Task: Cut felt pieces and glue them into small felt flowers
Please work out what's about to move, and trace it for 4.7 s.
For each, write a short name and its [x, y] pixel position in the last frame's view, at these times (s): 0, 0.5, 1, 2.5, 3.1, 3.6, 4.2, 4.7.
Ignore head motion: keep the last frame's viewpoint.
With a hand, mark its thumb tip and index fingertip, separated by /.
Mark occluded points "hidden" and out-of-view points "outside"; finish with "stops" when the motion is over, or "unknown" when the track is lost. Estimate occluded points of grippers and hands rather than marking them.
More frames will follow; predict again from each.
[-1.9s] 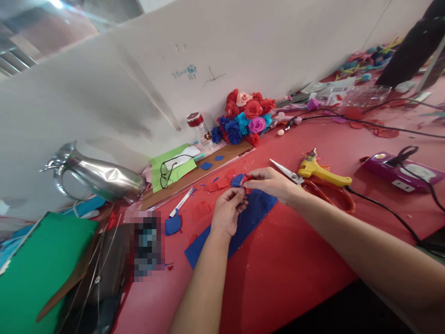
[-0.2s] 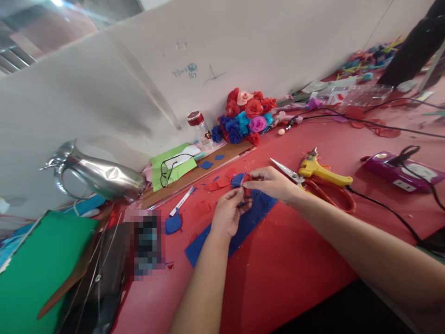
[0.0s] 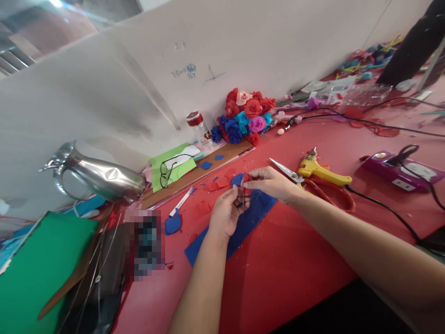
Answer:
small rolled red felt piece: [245, 182] [243, 181] [245, 182] [243, 181] [241, 181] [234, 182] stops
left hand: [241, 184]/[243, 191] [245, 186]/[243, 190] [245, 189]/[244, 193] [248, 190]/[243, 192] [249, 190]/[242, 190] [242, 187]/[236, 189] [242, 189]/[238, 193] [241, 189]/[234, 194]
right hand: [242, 185]/[244, 191] [240, 184]/[245, 190] [243, 184]/[247, 191] [239, 183]/[244, 190] [241, 184]/[241, 186] [234, 199]/[238, 196] [234, 197]/[237, 197] [235, 194]/[237, 195]

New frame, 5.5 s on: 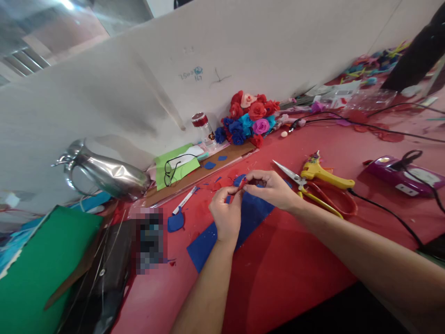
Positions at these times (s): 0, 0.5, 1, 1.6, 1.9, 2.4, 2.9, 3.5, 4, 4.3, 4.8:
right hand: [244, 188]/[244, 190] [243, 188]/[245, 191] [246, 186]/[246, 188] [247, 180]/[247, 181] [248, 180]/[247, 181] [248, 179]/[248, 182] [249, 180]/[248, 181] [248, 182]/[246, 183] [246, 188]/[240, 185] [246, 186]/[242, 184] [248, 182]/[243, 183]

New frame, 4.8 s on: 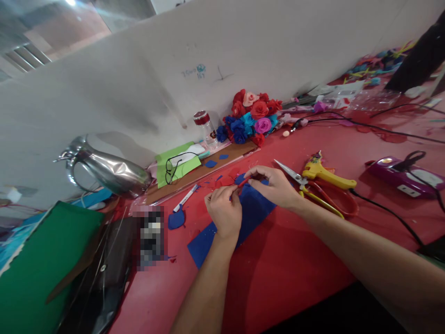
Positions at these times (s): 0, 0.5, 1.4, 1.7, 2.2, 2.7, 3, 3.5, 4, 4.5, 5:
right hand: [250, 181]/[244, 181] [251, 181]/[245, 181] [250, 179]/[245, 181] [250, 180]/[245, 181] [251, 179]/[248, 181] [248, 178]/[248, 182] [248, 178]/[248, 182] [250, 180]/[248, 181] [248, 183]/[248, 183] [252, 182]/[250, 183] [252, 178]/[253, 180]

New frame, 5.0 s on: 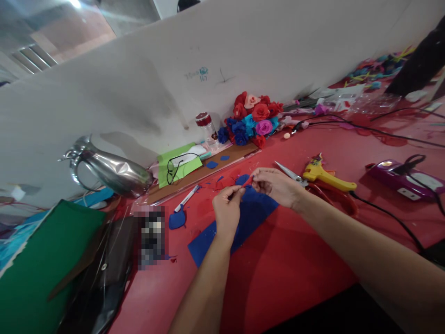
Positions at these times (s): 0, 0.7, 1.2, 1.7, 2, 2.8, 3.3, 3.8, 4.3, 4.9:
left hand: [242, 189]/[246, 189] [243, 188]/[245, 188] [243, 188]/[246, 188] [248, 189]/[250, 189] [247, 191]/[250, 188] [248, 186]/[251, 196] [248, 186]/[252, 194] stops
right hand: [253, 179]/[254, 181] [254, 178]/[253, 179] [247, 184]/[245, 182] [244, 190]/[243, 192] [246, 194]/[240, 195] [245, 187]/[248, 189] [246, 187]/[251, 189] [244, 188]/[251, 191] [244, 187]/[253, 191] [244, 184]/[252, 189]

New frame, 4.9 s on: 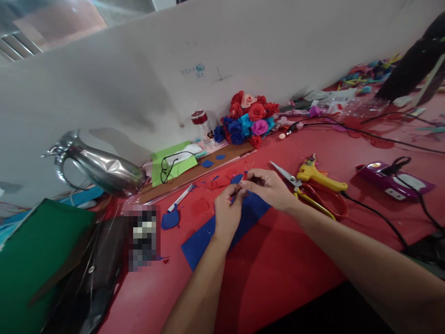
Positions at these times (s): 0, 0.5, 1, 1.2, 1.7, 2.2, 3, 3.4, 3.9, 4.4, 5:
small rolled red felt piece: [241, 183] [242, 185] [242, 183] [242, 183] [239, 187] [234, 192] [205, 199] [210, 200] [225, 199] [231, 203] [187, 193]
left hand: [245, 189]/[249, 193] [246, 189]/[249, 194] [243, 188]/[245, 189] [243, 188]/[245, 189] [240, 191]/[245, 190] [238, 190]/[244, 189] [210, 194]/[211, 193] [215, 195]/[216, 193] [223, 198]/[229, 195] [230, 201]/[239, 199] [190, 195]/[191, 193]
right hand: [239, 184]/[247, 189] [239, 186]/[250, 192] [239, 186]/[247, 190] [239, 186]/[246, 190] [240, 186]/[243, 188] [241, 186]/[241, 184] [239, 208]/[238, 207] [238, 208]/[241, 210] [234, 206]/[229, 197] [234, 205]/[230, 207] [237, 197]/[233, 200]

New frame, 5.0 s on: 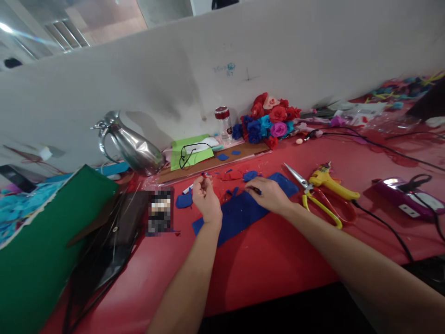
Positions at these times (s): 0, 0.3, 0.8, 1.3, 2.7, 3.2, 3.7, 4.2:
small rolled red felt piece: [204, 177] [197, 177] [215, 181] [235, 186] [225, 187] [225, 182] [227, 183] [222, 181]
left hand: [207, 179]/[207, 178] [199, 179]/[201, 179] [209, 182]/[213, 179] [232, 187]/[239, 183] [228, 188]/[233, 183] [230, 181]/[231, 183] [228, 183]/[230, 180] [224, 177]/[223, 182]
right hand: [248, 189]/[244, 191] [243, 194]/[240, 196] [214, 191]/[214, 190] unknown

